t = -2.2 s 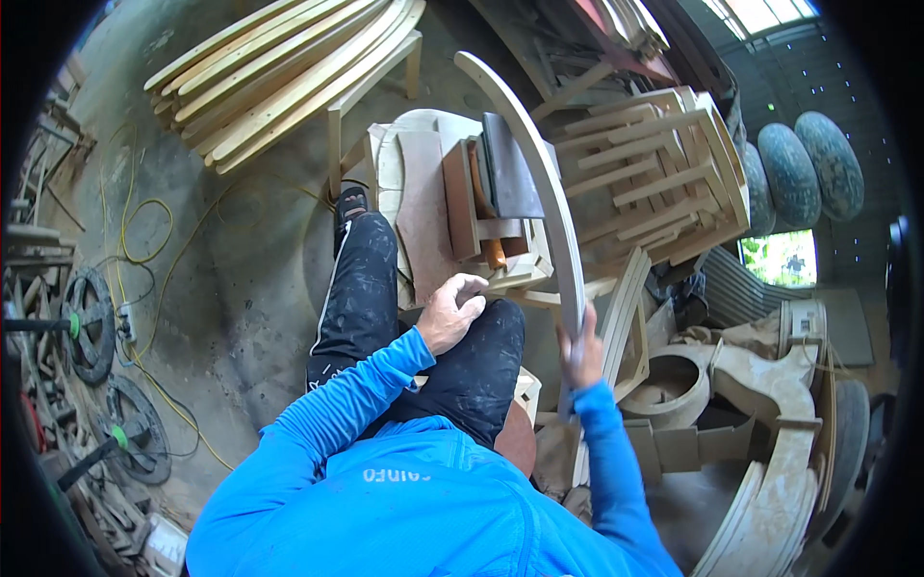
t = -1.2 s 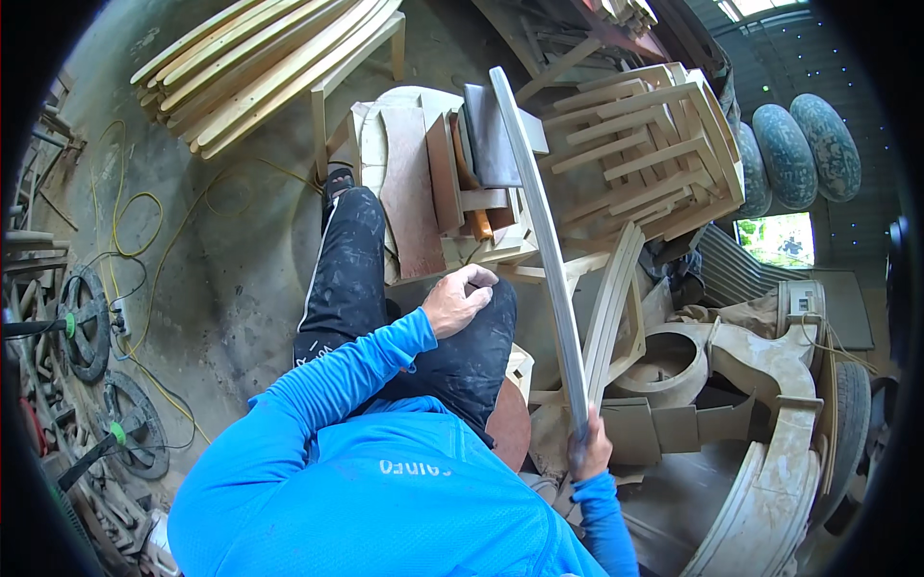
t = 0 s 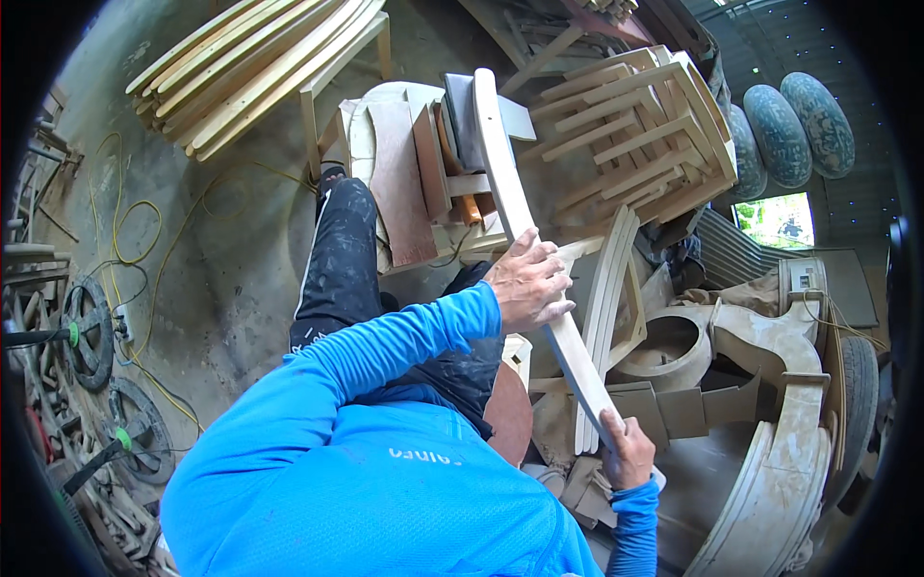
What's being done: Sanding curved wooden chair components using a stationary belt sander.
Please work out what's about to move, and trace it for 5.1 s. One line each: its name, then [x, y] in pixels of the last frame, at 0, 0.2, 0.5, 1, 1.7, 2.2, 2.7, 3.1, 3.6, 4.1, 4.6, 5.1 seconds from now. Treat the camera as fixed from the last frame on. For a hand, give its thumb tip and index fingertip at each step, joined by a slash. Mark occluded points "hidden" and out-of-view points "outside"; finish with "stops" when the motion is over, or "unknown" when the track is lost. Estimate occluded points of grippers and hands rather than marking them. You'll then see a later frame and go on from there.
pale curved wooden slat: [537, 281] [541, 221] [498, 89] [512, 171] [814, 287] [549, 252] [535, 211] [505, 99] [536, 205] [514, 130] [485, 100] [560, 277]
left hand: [566, 302]/[567, 276] [561, 253]/[561, 218] [497, 238]/[491, 199] [505, 214]/[502, 214] [762, 297]/[757, 265] [557, 349]/[560, 327] [551, 183]/[540, 151] [489, 244]/[485, 205] [517, 279]/[522, 252] [468, 247]/[468, 223] [470, 246]/[475, 225] [544, 280]/[559, 275]
right hand: [615, 437]/[605, 407] [634, 376]/[616, 333] [571, 167]/[542, 129] [596, 318]/[574, 274] [663, 408]/[715, 428] [546, 442]/[558, 431] [527, 345]/[529, 350] [503, 142]/[500, 168] [531, 365]/[543, 363] [551, 254]/[569, 245] [525, 201]/[531, 168] [655, 449]/[676, 435]

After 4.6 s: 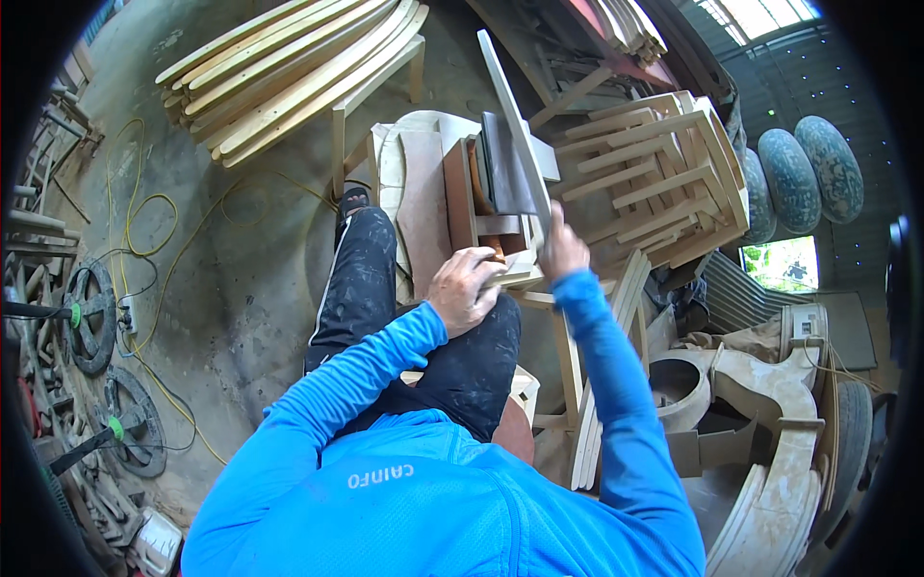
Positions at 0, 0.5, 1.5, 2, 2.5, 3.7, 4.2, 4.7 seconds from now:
pale curved wooden slat: [521, 140] [578, 323] [586, 310] [548, 179] [574, 291] [525, 124] [574, 308] [526, 310]
left hand: [497, 288]/[504, 267] [563, 326]/[578, 322] [595, 305]/[582, 275] [564, 159]/[545, 131] [587, 267]/[563, 253] [524, 185]/[521, 164] [535, 244]/[559, 260] [505, 226]/[530, 240]
right hand: [551, 244]/[560, 212] [651, 491]/[673, 478] [729, 501]/[712, 507] [609, 282]/[618, 280] [659, 467]/[673, 457] [529, 208]/[533, 195] [627, 488]/[648, 478] [599, 449]/[596, 436]

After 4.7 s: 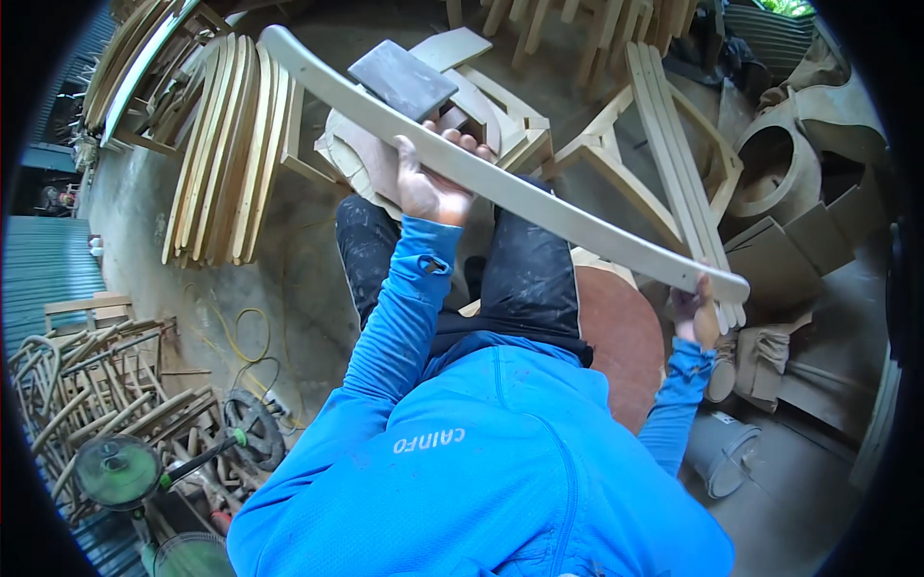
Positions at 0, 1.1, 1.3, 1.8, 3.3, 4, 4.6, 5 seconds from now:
pale curved wooden slat: [494, 183] [431, 186] [422, 183] [472, 136] [404, 60] [534, 167] [656, 181] [693, 191]
left hand: [394, 140]/[428, 129] [343, 162]/[395, 144] [335, 170]/[393, 151] [424, 109]/[442, 106] [353, 222]/[369, 202] [370, 212]/[387, 196] [372, 215]/[383, 202] [370, 215]/[381, 205]
right hand: [704, 278]/[700, 262] [663, 237]/[641, 250] [615, 253]/[622, 257] [628, 286]/[638, 246] [460, 111]/[467, 82] [587, 314]/[582, 288] [664, 296]/[670, 290] [703, 263]/[718, 261]

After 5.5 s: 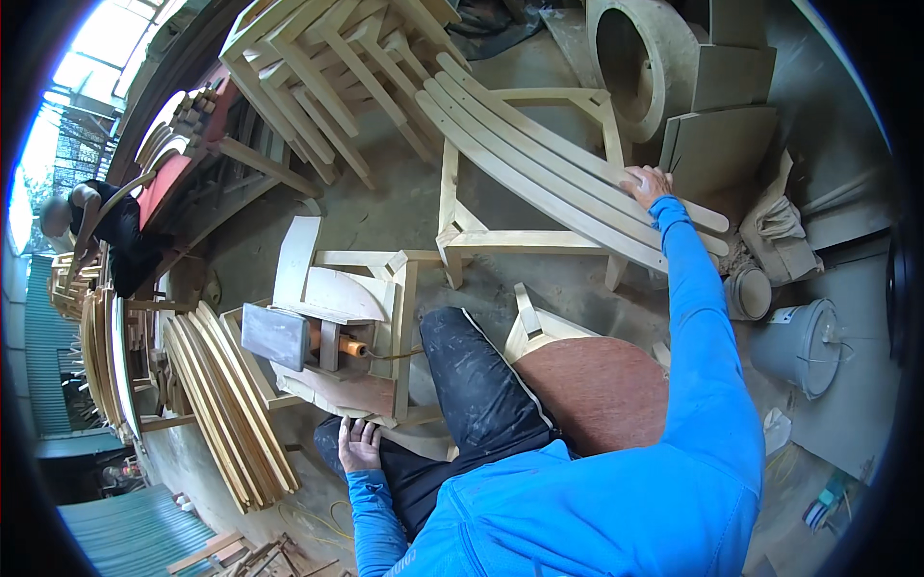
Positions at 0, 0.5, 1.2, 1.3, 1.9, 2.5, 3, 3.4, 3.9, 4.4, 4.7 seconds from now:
yellowish curved wooden slat: hidden hidden hidden hidden hidden hidden hidden [244, 420] [247, 404] [223, 386] [205, 381]
left hand: [341, 428]/[345, 414] [343, 424]/[349, 412] [348, 427]/[353, 412] [348, 426]/[353, 412] [349, 424]/[355, 409] [346, 417]/[353, 399] [329, 448]/[328, 428] [323, 465]/[318, 466] [292, 445]/[280, 452] [278, 409]/[260, 407] [256, 415]/[250, 388]
right hand: [623, 184]/[630, 172] [596, 163]/[605, 165] [575, 167]/[586, 154] [576, 165]/[586, 153] [582, 184]/[594, 163] [566, 331]/[569, 310] [565, 313]/[573, 286] [567, 297]/[573, 268] [555, 313]/[557, 287] [421, 355]/[410, 329] [346, 439]/[325, 366]

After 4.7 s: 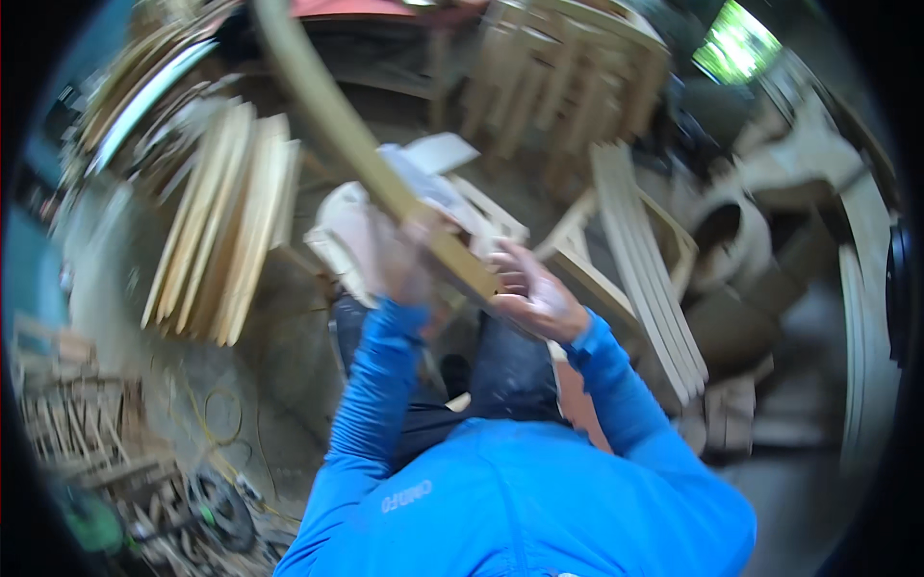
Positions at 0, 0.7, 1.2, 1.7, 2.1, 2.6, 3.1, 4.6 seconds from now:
yellowish curved wooden slat: [361, 151] [534, 309] [495, 307] [509, 307] [496, 296] [457, 259] [473, 277] [428, 213]
left hand: [428, 221]/[424, 198] [447, 218]/[403, 182] [411, 190]/[388, 166] [430, 213]/[407, 183] [409, 193]/[388, 167] [380, 147]/[365, 128] [429, 223]/[404, 192] [393, 157]/[373, 136]
right hand: [498, 308]/[503, 244] [587, 400]/[599, 366] [559, 385]/[562, 340] [613, 423]/[611, 385] [596, 400]/[590, 370] [554, 355]/[539, 318] [558, 383]/[544, 341] [536, 321]/[539, 282]

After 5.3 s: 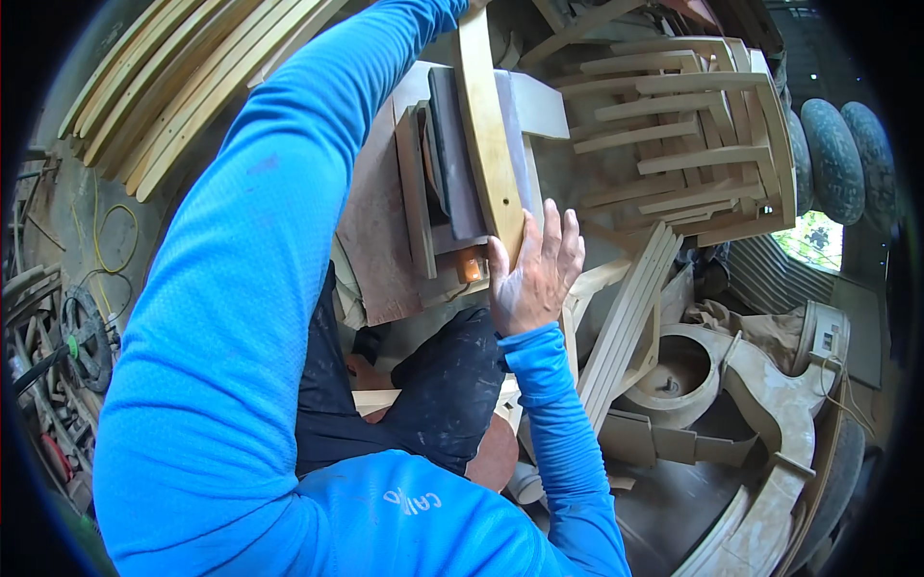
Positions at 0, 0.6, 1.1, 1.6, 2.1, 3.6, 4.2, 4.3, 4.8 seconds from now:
yellowish curved wooden slat: [475, 50] outside [481, 109] [496, 208] [482, 62] [495, 250] [472, 319] [476, 286] [454, 136]
left hand: outside outside [491, 53]/[477, 4] [516, 155]/[502, 88] [509, 12]/outside [514, 123]/[509, 61] [487, 147]/[488, 79] [488, 99]/[487, 39] outside
right hand: [493, 240]/[532, 212] [470, 95]/[517, 77] [478, 274]/[520, 236] [483, 370]/[518, 338] [471, 196]/[513, 164] [503, 407]/[533, 378] [504, 485]/[522, 460] [506, 460]/[529, 432] [497, 325]/[532, 280]

